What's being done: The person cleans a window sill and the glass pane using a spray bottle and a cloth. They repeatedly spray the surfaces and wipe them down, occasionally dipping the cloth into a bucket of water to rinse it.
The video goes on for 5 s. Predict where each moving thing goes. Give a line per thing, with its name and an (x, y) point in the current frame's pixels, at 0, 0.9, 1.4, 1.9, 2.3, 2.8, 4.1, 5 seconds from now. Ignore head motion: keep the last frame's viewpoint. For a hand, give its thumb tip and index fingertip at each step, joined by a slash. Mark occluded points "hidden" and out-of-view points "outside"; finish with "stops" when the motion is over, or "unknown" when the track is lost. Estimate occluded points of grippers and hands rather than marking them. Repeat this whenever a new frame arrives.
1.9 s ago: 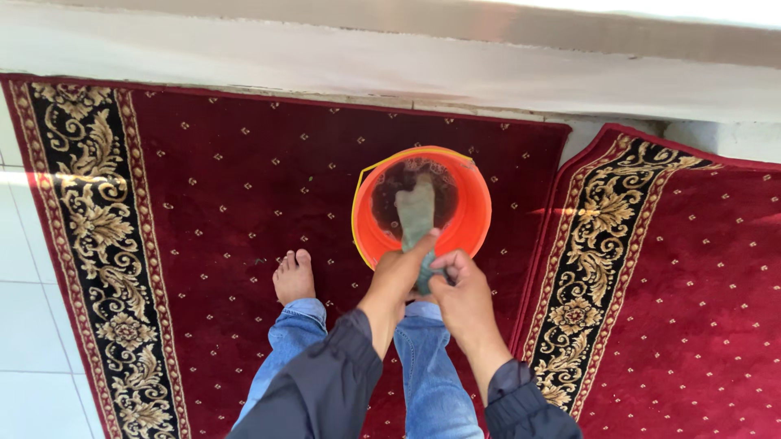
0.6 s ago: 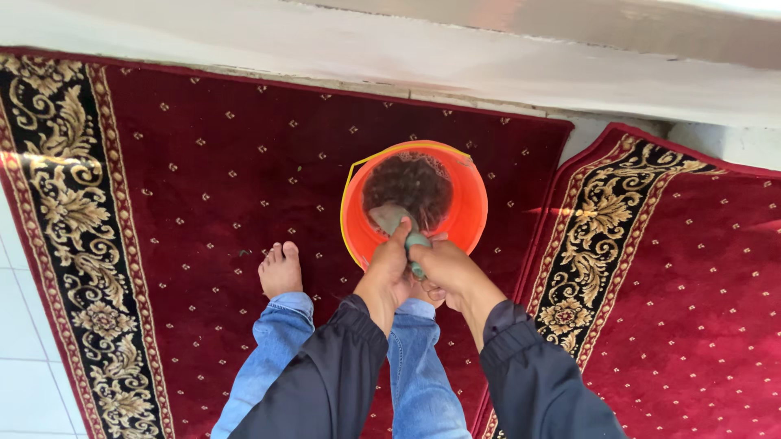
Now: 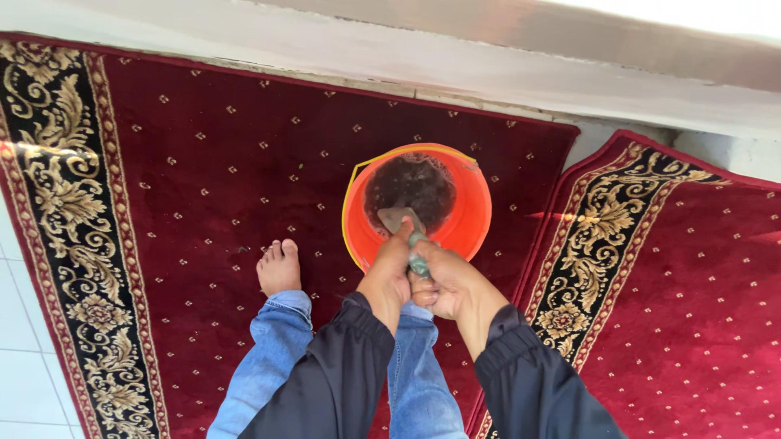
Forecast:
pale green cloth: (410, 237) (396, 205) (406, 225) (414, 241) (424, 248) (421, 245) (431, 253) (418, 269)
left hand: (405, 216)/(428, 239) (414, 206)/(437, 217) (407, 217)/(426, 227) (409, 208)/(425, 225) (402, 207)/(415, 221) (401, 194)/(410, 206) (400, 194)/(412, 213) (416, 287)/(426, 274)
right hand: (412, 251)/(419, 259) (429, 240)/(439, 230) (417, 271)/(416, 270) (409, 273)/(424, 273) (421, 261)/(431, 270) (437, 235)/(425, 266) (447, 249)/(437, 273) (447, 250)/(445, 230)

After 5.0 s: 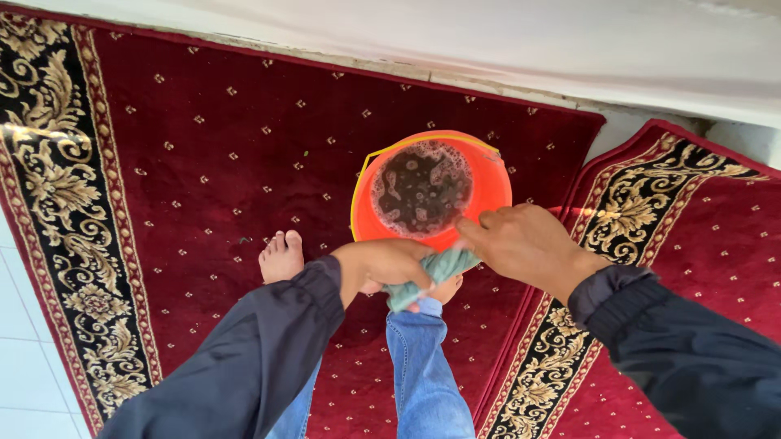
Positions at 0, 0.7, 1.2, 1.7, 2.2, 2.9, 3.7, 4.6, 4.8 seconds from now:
pale green cloth: (437, 270) (448, 254) (442, 244) (439, 245) (432, 226) (440, 242) (437, 260) (459, 247) (460, 310)
left hand: (434, 289)/(444, 274) (441, 262)/(439, 245) (444, 243)/(438, 228) (438, 258)/(434, 235) (441, 241)/(446, 228) (433, 258)/(426, 242) (434, 256)/(424, 244) (450, 307)/(444, 230) (440, 274)/(481, 276)
right hand: (470, 251)/(468, 228) (450, 286)/(461, 282) (436, 272)/(447, 268) (447, 242)/(455, 232) (457, 239)/(447, 186) (459, 241)/(464, 236) (436, 286)/(438, 290) (460, 264)/(462, 244) (457, 303)/(450, 272)

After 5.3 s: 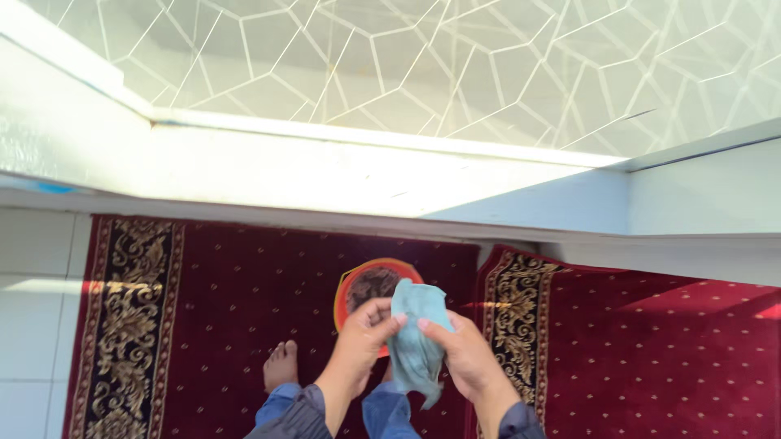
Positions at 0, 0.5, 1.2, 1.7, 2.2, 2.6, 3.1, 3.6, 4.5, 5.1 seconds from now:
pale green cloth: (417, 335) (631, 211) (307, 187) (197, 176) (256, 320) (336, 316) (349, 342) (372, 335) (417, 433) outside
left hand: (400, 316)/(403, 306) (381, 300)/(384, 286) (214, 292)/(240, 287) (176, 292)/(203, 285) (195, 298)/(236, 281) (327, 321)/(350, 325) (327, 344)/(367, 339) (366, 353)/(396, 351) (462, 427)/(466, 398) unknown
right hand: (425, 318)/(416, 310) (597, 208)/(616, 189) (240, 185)/(262, 155) (155, 219)/(134, 186) (285, 278)/(264, 270) (390, 267)/(382, 256) (446, 344)/(389, 320) (394, 330)/(409, 292) outside outside/(587, 411)

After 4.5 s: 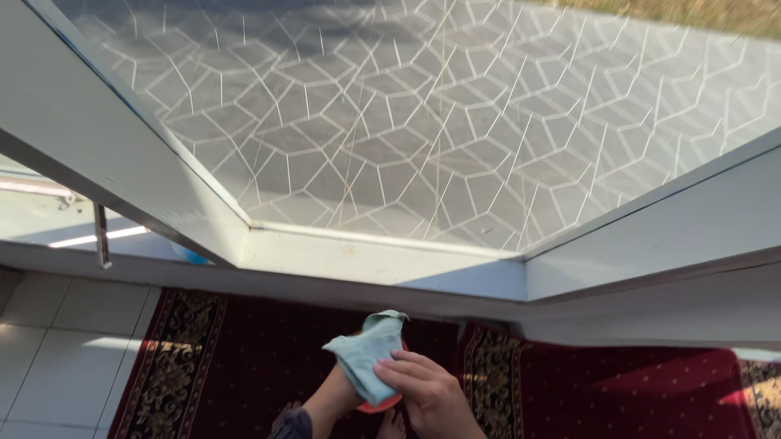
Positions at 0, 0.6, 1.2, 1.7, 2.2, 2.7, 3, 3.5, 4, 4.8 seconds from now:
pale green cloth: (370, 354) (390, 343) (387, 309) (316, 333) (275, 290) (255, 284) (295, 293) (308, 282) (315, 273) (348, 298)
blue glass cleaner spray bottle: (193, 255) (193, 255) (193, 255) (193, 255) (193, 255) (193, 255) (193, 255) (193, 255) (193, 255) (147, 278)
left hand: (394, 366)/(397, 355) (437, 379)/(433, 360) (284, 330)/(282, 302) (313, 293)/(315, 260) (277, 289)/(300, 311) (273, 222)/(315, 238) (260, 262)/(303, 231) (184, 275)/(194, 283) (166, 239)/(126, 208) (112, 269)/(96, 263)
right hand: (393, 382)/(373, 367) (444, 349)/(429, 334) (428, 300)/(403, 267) (351, 288)/(308, 256) (229, 200)/(227, 160) (271, 234)/(269, 193) (372, 268)/(344, 256) (349, 267)/(325, 242) (349, 253)/(329, 229) (377, 268)/(367, 242)

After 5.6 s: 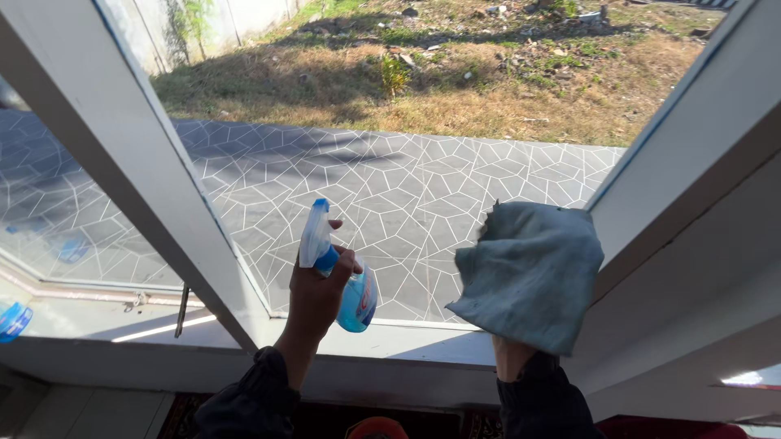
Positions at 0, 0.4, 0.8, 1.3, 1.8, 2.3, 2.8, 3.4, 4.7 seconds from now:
pale green cloth: (530, 274) (525, 266) (499, 276) (755, 140) hidden hidden hidden hidden outside
blue glass cleaner spray bottle: (343, 274) (342, 256) (331, 239) (398, 78) outside hidden hidden hidden outside
left hand: (349, 255)/(337, 226) (343, 239)/(344, 204) (329, 219)/(334, 185) (432, 20)/outside unknown
right hand: (555, 258)/(523, 231) (532, 201)/(502, 179) (515, 215)/(499, 188) outside unknown

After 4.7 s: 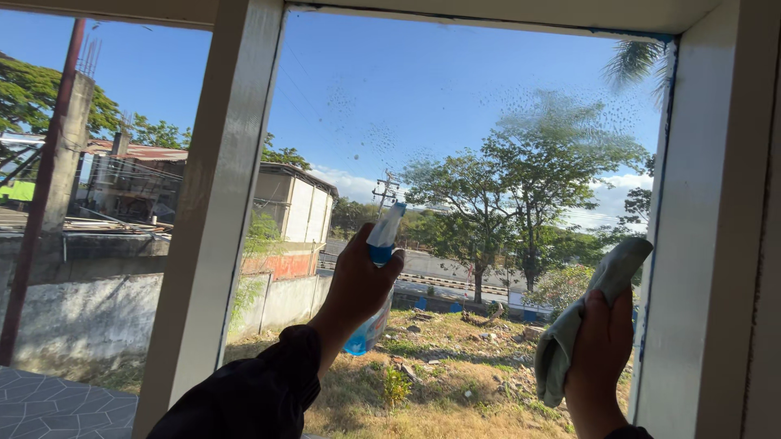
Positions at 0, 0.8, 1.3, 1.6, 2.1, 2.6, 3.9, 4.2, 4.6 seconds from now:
pale green cloth: (586, 315) (625, 373) (611, 400) (586, 408) (580, 438) outside outside outside outside
blue glass cleaner spray bottle: (372, 287) (472, 362) (398, 372) (329, 381) outside outside outside outside outside
left hand: (401, 253)/(388, 237) (504, 339)/(493, 323) (422, 346)/(407, 340) (346, 346)/(330, 339) (346, 420)/(341, 416) outside outside outside outside/(376, 438)
right hand: (598, 296)/(605, 271) (634, 358)/(644, 329) (623, 381)/(628, 354) (597, 394)/(604, 373) (592, 430)/(599, 406) outside outside outside outside

